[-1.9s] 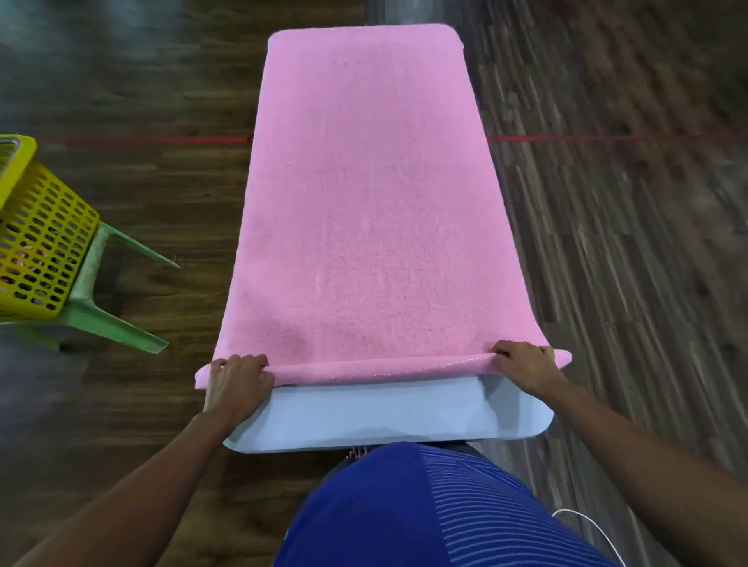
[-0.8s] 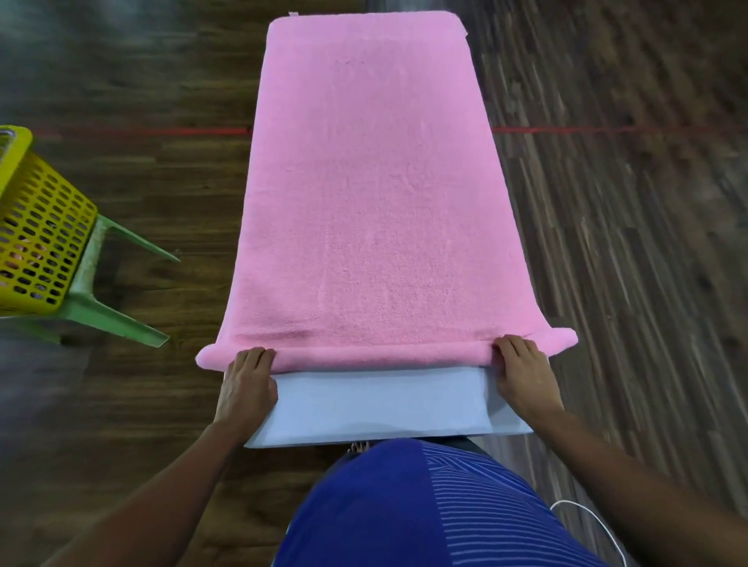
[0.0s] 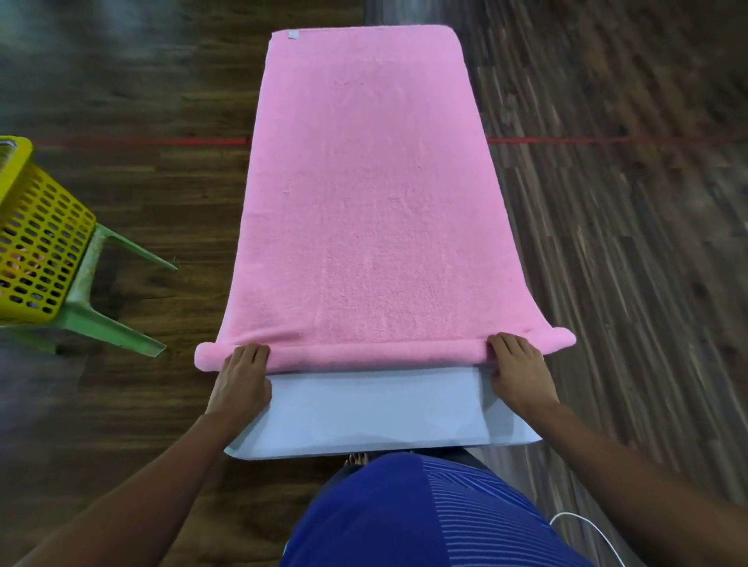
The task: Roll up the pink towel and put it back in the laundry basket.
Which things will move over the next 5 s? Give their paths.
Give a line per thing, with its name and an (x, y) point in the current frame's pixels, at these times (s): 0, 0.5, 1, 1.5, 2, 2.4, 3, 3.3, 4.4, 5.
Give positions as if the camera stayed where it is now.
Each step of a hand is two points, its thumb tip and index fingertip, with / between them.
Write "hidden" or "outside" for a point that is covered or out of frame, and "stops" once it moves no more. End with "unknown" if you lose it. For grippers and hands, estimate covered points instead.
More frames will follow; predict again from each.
pink towel: (374, 210) (372, 219) (373, 212) (373, 216) (372, 219) (374, 219) (372, 218) (376, 236) (375, 239) (374, 242)
left hand: (257, 383)/(263, 360) (256, 367)/(257, 358) (259, 371)/(266, 350) (256, 355)/(263, 348) (263, 378)/(267, 360) (259, 347)/(263, 340) (266, 360)/(271, 351) (267, 364)/(266, 357) (279, 368)/(274, 367) (267, 366)/(266, 359)
right hand: (504, 381)/(494, 354) (497, 353)/(494, 344) (499, 366)/(491, 349) (506, 357)/(498, 346) (496, 363)/(492, 354) (504, 358)/(496, 345) (491, 353)/(488, 347) (490, 357)/(489, 352) (490, 356)/(486, 344) (480, 355)/(481, 353)

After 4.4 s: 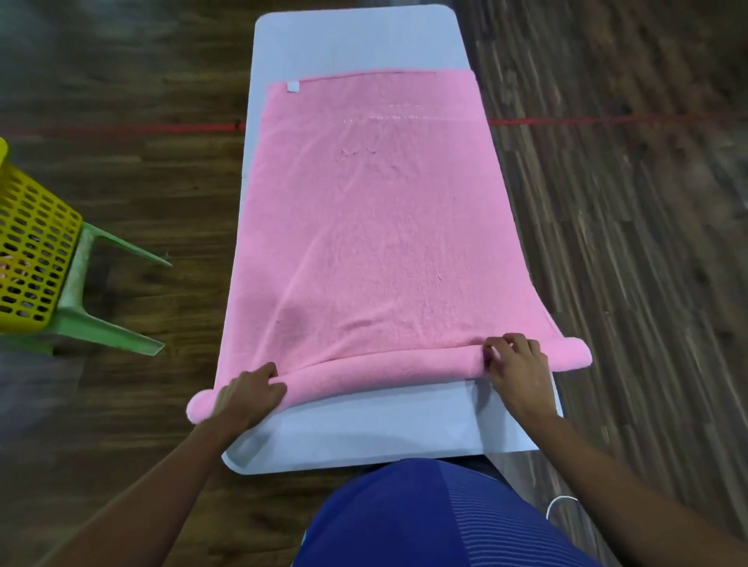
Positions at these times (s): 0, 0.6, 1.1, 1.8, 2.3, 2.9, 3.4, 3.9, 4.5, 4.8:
pink towel: (376, 246) (375, 250) (376, 261) (377, 255) (376, 258) (378, 248) (382, 256) (383, 266) (382, 265) (383, 290)
left hand: (282, 383)/(277, 381) (270, 384)/(269, 374) (269, 416)/(270, 400) (276, 407)/(273, 379) (272, 373)/(273, 371) (279, 373)/(276, 362) (280, 357)/(278, 347) (285, 360)/(283, 343) (282, 374)/(287, 352) (289, 364)/(288, 352)
right hand: (496, 364)/(492, 351) (487, 365)/(486, 360) (489, 402)/(489, 364) (504, 383)/(495, 359) (488, 367)/(490, 362) (489, 373)/(487, 353) (494, 363)/(492, 343) (486, 350)/(486, 342) (490, 365)/(483, 339) (483, 356)/(481, 348)

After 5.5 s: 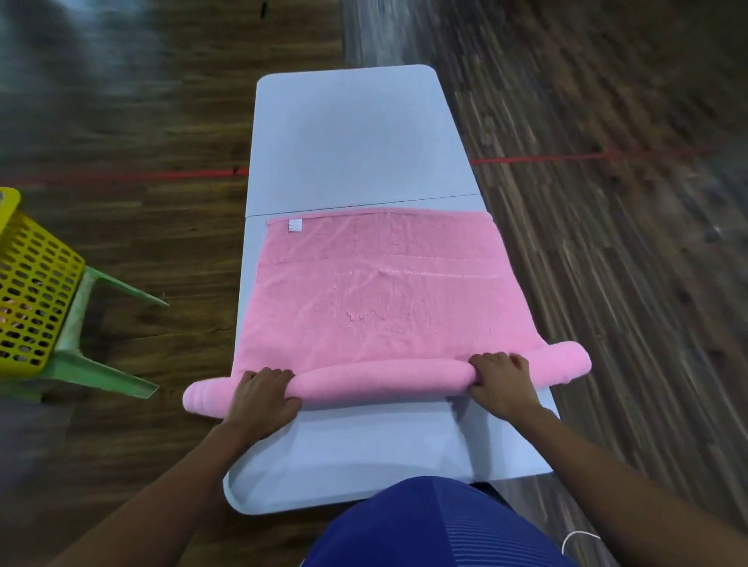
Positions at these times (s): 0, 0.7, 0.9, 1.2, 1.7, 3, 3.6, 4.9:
pink towel: (383, 321) (386, 339) (387, 339) (383, 338) (388, 350) (385, 357) (386, 337) (400, 362)
left hand: (296, 399)/(289, 391) (306, 408)/(303, 391) (298, 385)/(292, 371) (299, 406)/(298, 374) (298, 367)/(291, 360) (304, 357)/(297, 346) (290, 361)/(271, 337) (328, 401)/(301, 372)
right hand: (475, 388)/(471, 371) (479, 400)/(479, 378) (482, 369)/(485, 357) (471, 394)/(475, 361) (478, 354)/(486, 350) (475, 366)/(475, 338) (475, 350)/(494, 326) (393, 377)/(426, 320)

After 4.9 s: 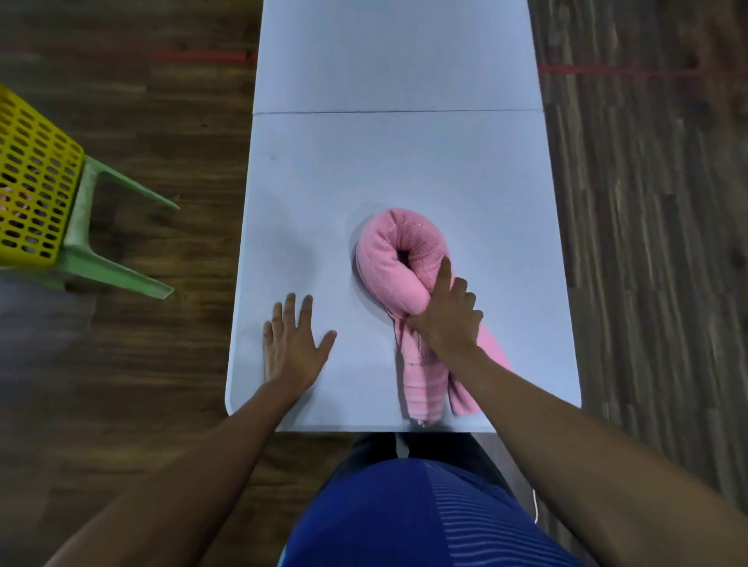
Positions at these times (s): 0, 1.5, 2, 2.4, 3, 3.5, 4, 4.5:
pink towel: (415, 302) outside outside outside outside outside stops
blue-gray rolled towel: hidden outside outside outside outside outside (30, 165) outside
left hand: (332, 332)/(306, 299) outside outside outside outside outside outside outside
right hand: (405, 317)/(450, 260) outside outside outside outside outside outside outside

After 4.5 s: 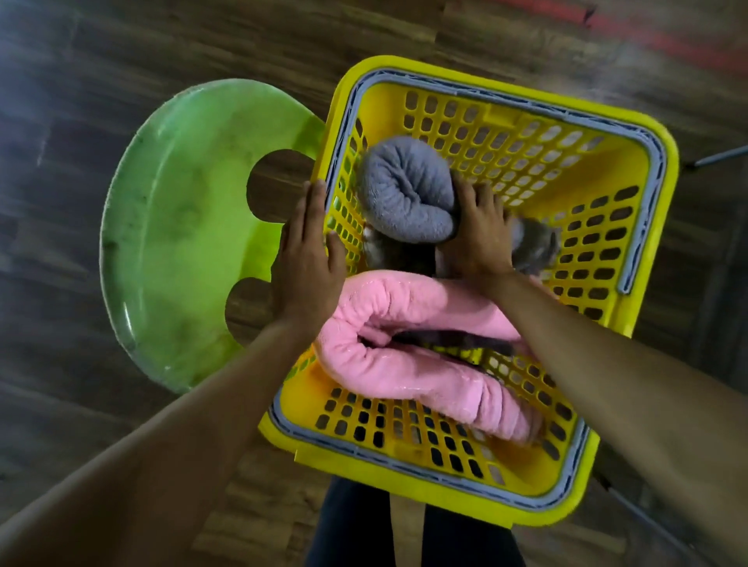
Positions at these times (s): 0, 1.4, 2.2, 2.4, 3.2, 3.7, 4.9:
pink towel: (415, 357) (454, 273) (442, 310) (452, 312) (437, 317) (450, 318) (457, 311)
blue-gray rolled towel: (438, 210) (419, 353) (434, 383) stops
dark gray rolled towel: (397, 254) (397, 254) (397, 254) (397, 254) (440, 237) (440, 231) (451, 218)
left hand: (332, 232)/(317, 182) (420, 266)/(395, 238) (427, 317)/(411, 308) (426, 318)/(411, 303) (442, 314)/(433, 303) (442, 319)/(415, 299) (440, 320)/(415, 299)
right hand: (440, 230)/(456, 173) (398, 395)/(428, 313) (438, 278)/(444, 265) (435, 279)/(448, 267) (389, 292)/(408, 258) (433, 270)/(451, 209) (469, 231)/(457, 193)

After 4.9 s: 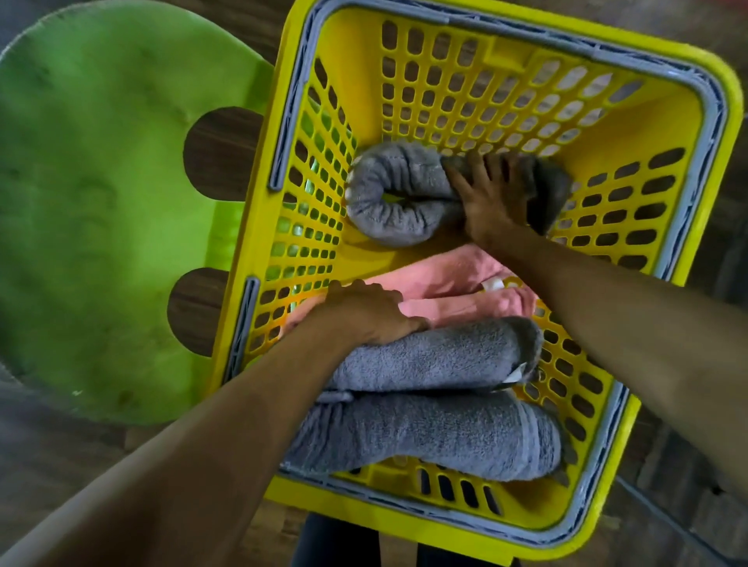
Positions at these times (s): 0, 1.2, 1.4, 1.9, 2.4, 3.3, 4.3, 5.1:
pink towel: (450, 309) (385, 370) (385, 370) (385, 370) (396, 360) (404, 324) (449, 177) (449, 177)
salmon pink rolled towel: (442, 272) (442, 272) (442, 272) (442, 272) (442, 272) (442, 272) (391, 349) (395, 356)
blue-gray rolled towel: (427, 397) (395, 345) (434, 204) (437, 178) (417, 242) stops
dark gray rolled towel: (444, 193) (390, 234) (390, 234) (390, 234) (390, 234) hidden hidden hidden
left hand: (428, 321)/(400, 293) (248, 207)/(247, 165) (246, 210)/(245, 168) (250, 208)/(245, 167) (249, 212)/(246, 168) (251, 207)/(245, 160) (250, 215)/(244, 169) (251, 213)/(245, 167)
right hand: (466, 208)/(452, 163) (394, 390)/(413, 280) (425, 251)/(462, 137) (420, 210)/(444, 131) (432, 327)/(438, 279) (417, 367)/(436, 263) (409, 293)/(402, 258) (382, 402)/(409, 310)

